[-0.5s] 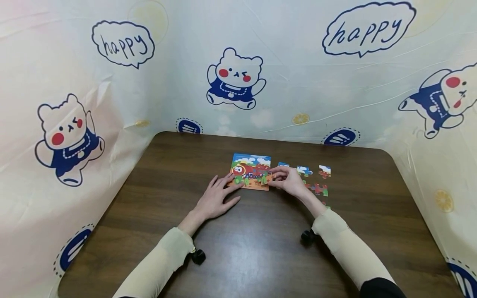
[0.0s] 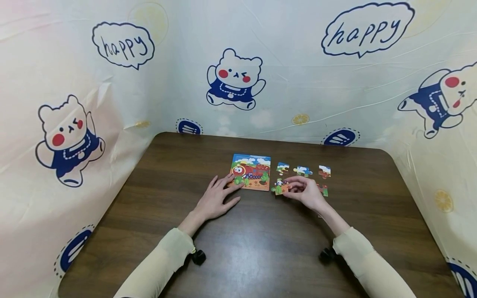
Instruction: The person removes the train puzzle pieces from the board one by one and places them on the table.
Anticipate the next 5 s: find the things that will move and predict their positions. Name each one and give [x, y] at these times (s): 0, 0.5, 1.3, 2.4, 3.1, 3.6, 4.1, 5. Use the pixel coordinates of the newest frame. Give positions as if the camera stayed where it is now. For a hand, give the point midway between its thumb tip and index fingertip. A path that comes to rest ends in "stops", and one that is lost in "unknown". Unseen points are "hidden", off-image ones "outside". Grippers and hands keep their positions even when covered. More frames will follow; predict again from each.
orange and purple puzzle piece with train wheels: [280, 189] [295, 198] [300, 202] [299, 202] [304, 200] stops
right hand: [278, 188] [291, 198] [296, 202] [290, 194] [255, 176] [240, 177] stops

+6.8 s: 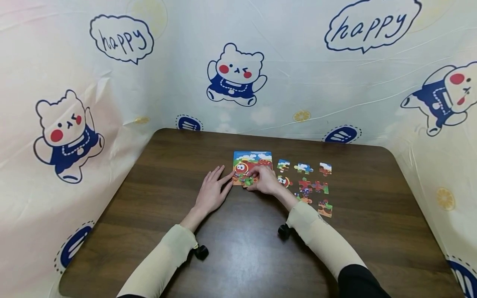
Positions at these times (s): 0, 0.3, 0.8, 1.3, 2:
corner puzzle piece with green cactus: [247, 180] [249, 181] [265, 190] [273, 198] [272, 200]
right hand: [240, 183] [242, 182] [257, 189] [265, 199] [267, 202]

